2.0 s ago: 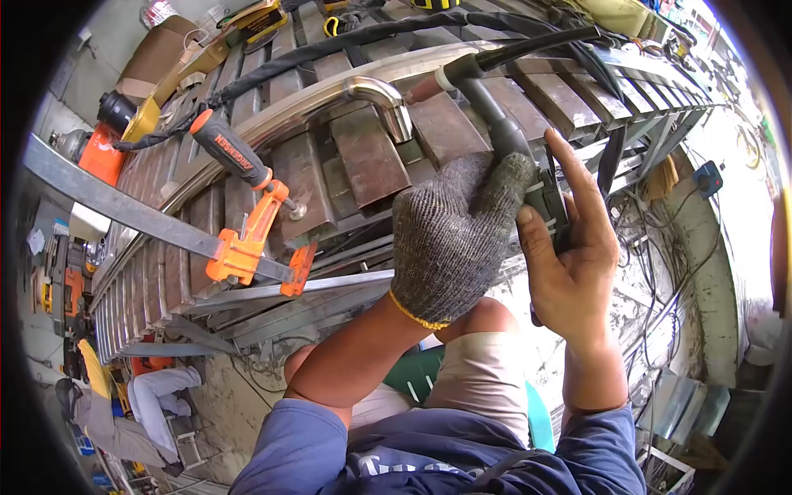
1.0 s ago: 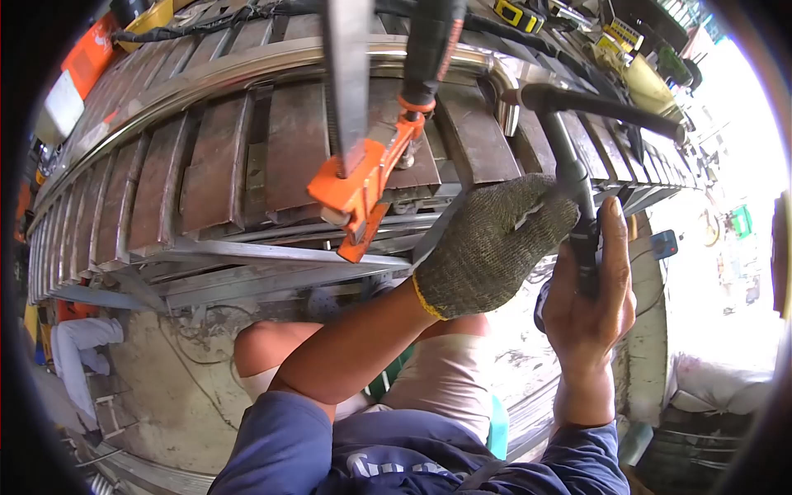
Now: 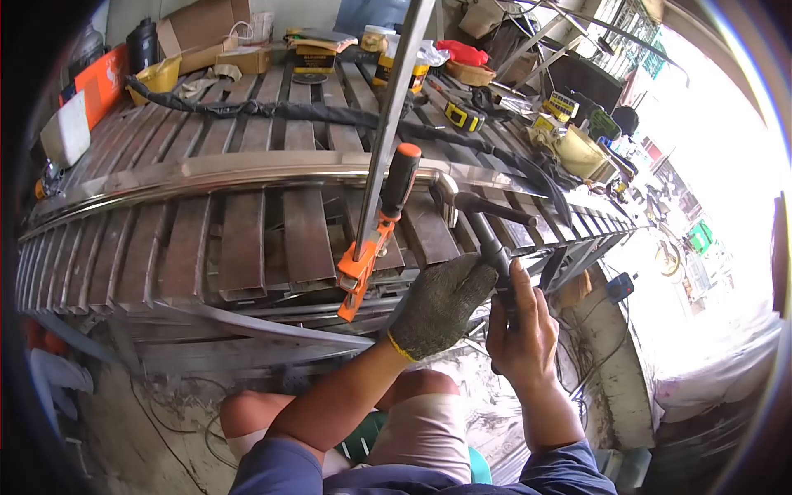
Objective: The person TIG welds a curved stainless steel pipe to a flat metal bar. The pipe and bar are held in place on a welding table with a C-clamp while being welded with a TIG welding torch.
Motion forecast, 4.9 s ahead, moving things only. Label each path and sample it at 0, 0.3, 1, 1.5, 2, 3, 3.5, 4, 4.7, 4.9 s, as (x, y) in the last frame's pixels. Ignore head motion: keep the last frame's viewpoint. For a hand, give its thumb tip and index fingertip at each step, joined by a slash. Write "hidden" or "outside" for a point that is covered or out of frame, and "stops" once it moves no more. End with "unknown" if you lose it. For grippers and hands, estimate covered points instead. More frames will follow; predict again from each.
right hand: (500, 299)/(518, 259) (500, 299)/(524, 261) (501, 301)/(527, 261) (502, 301)/(520, 263) (501, 303)/(520, 263) (500, 306)/(533, 268) stops

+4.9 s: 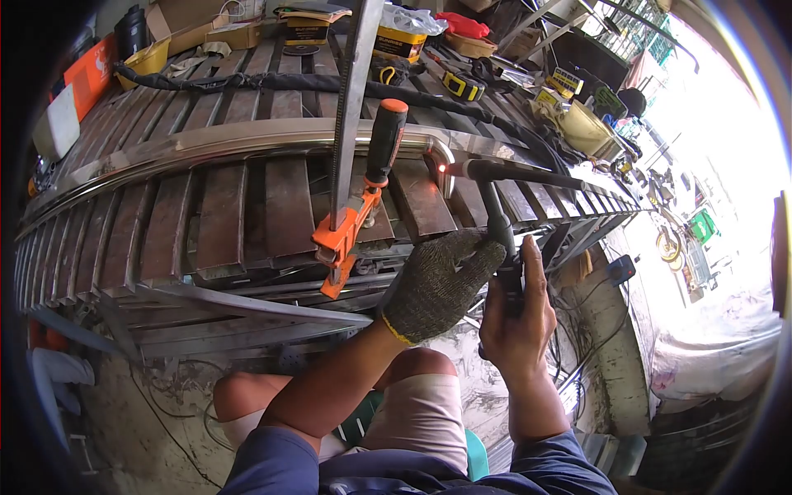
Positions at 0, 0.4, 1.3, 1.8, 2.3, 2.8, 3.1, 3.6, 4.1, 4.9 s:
black TIG welding torch: (497, 224) (500, 224) (503, 224) (515, 229) (509, 227) (521, 235) (533, 244) (555, 243) (581, 187) (551, 186)
left hand: (495, 254)/(497, 241) (501, 252)/(498, 242) (500, 253)/(500, 239) (503, 260)/(500, 242) (509, 258)/(505, 242) (498, 292)/(498, 259) (459, 333)/(466, 299) (297, 362)/(294, 332) (142, 173)/(136, 147) (202, 178)/(177, 149)
right hand: (500, 283)/(533, 238) (500, 283)/(530, 238) (500, 282)/(533, 237) (504, 285)/(554, 245) (502, 284)/(547, 240) (511, 287)/(556, 251) (517, 295)/(560, 264) (532, 282)/(581, 260) (538, 213)/(593, 201) (534, 204)/(564, 184)

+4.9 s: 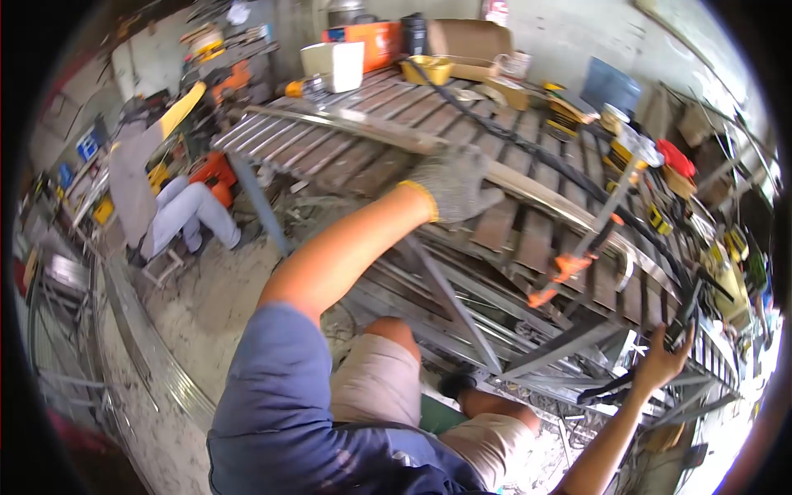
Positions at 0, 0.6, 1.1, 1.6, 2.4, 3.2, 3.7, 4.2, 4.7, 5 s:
black TIG welding torch: (681, 319) (690, 343) (688, 346) (687, 349) (694, 258) (686, 272) stops
left hand: (493, 194)/(480, 165) (420, 170)/(409, 136) (421, 175)/(418, 137) (408, 192)/(413, 150) (396, 213)/(414, 182) (237, 153)/(240, 130) (286, 132)/(294, 111) (463, 152)/(475, 138) (555, 230)/(563, 212) (552, 221)/(560, 205)
right hand: (664, 327)/(690, 322) (678, 341)/(696, 333) (658, 344)/(677, 339) (678, 353)/(695, 347) (693, 263)/(701, 254) (682, 272)/(691, 274) (678, 260)/(687, 275) unknown

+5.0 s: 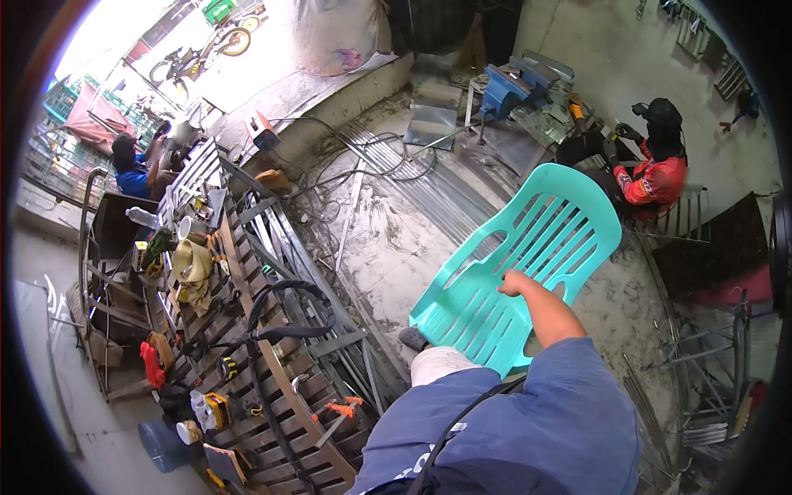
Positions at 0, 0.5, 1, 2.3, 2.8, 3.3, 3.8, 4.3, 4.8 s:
turquoise plastic chair: (510, 270) (523, 279) (522, 273) (671, 369) (694, 388) (703, 342) (695, 324) (680, 323) (682, 314)
left hand: (318, 424)/(301, 427) (329, 427)/(311, 428) (346, 405)/(331, 412) (338, 431)/(326, 430) (378, 419)/(366, 416) (463, 416)/(447, 418) (475, 459)/(459, 464) (492, 448)/(472, 445) (497, 474)/(477, 471)
right hand: (497, 291)/(504, 280) (554, 223)/(567, 206) (572, 195)/(590, 176) (696, 316)/(717, 341) (756, 365)/(747, 385) (752, 321)/(749, 337) (730, 319)/(729, 331) (737, 301)/(741, 303) (715, 299)/(723, 291)

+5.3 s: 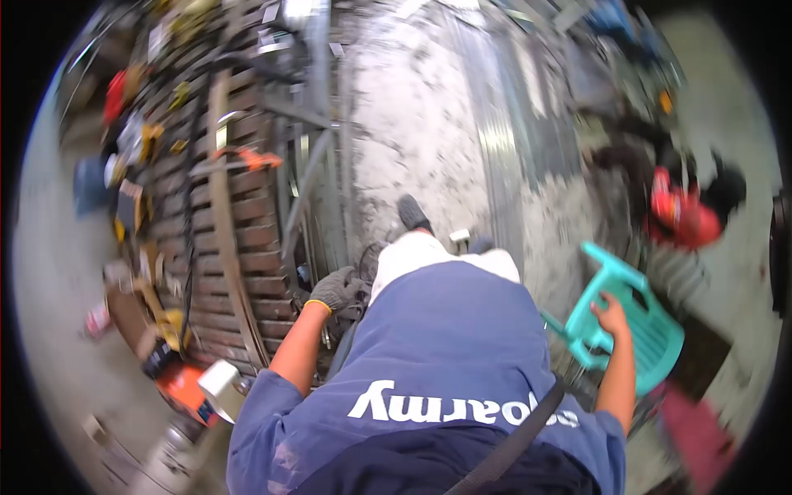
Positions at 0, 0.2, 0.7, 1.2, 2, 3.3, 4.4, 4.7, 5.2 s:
black TIG welding torch: (223, 62) (223, 62) (223, 62) (223, 62) (205, 69) (290, 76) (235, 79) (241, 79) (249, 77)
turquoise plastic chair: (622, 324) (504, 269) stops
left hand: (360, 282)/(350, 268) (329, 273)/(315, 260) (321, 282)/(310, 277) (323, 231)/(318, 240) (359, 260)/(355, 280) (219, 184)/(213, 190) (213, 162)/(197, 162) (221, 160)/(204, 154) (205, 122)/(216, 114)
right hand: (591, 305)/(603, 292) (582, 244)/(591, 226) (457, 102)/(446, 81) (283, 35)/(263, 36) (209, 72)/(202, 59) (308, 102)/(298, 55) (242, 92)/(233, 67) (248, 93)/(239, 67) (255, 91)/(253, 64)

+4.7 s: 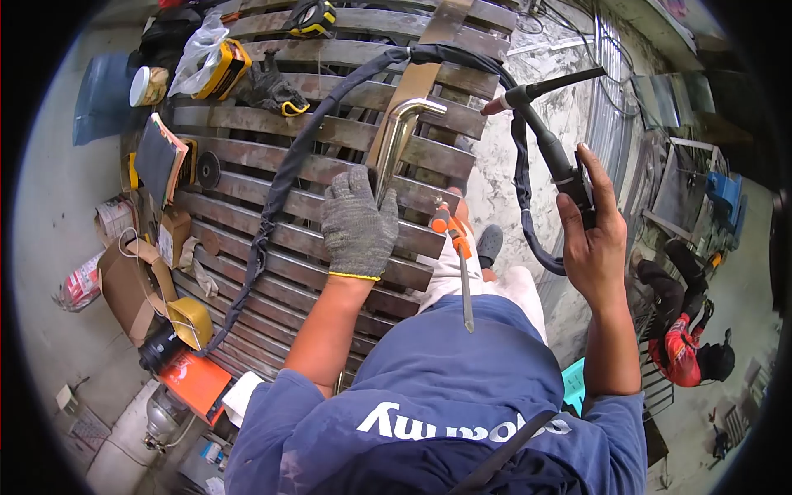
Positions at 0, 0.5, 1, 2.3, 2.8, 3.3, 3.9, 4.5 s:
black TIG welding torch: (551, 146) (545, 137) (512, 117) (492, 104) stops
left hand: (391, 195)/(362, 168) (457, 169)/(466, 153) (511, 157)/(519, 157) (517, 171)/(498, 140) (517, 169)/(497, 136) (517, 171)/(499, 142) (515, 175)/(500, 118) (513, 175)/(498, 127)
right hand: (563, 197)/(582, 147) (558, 184)/(576, 139) (533, 155)/(547, 105) (516, 130)/(515, 92) stops

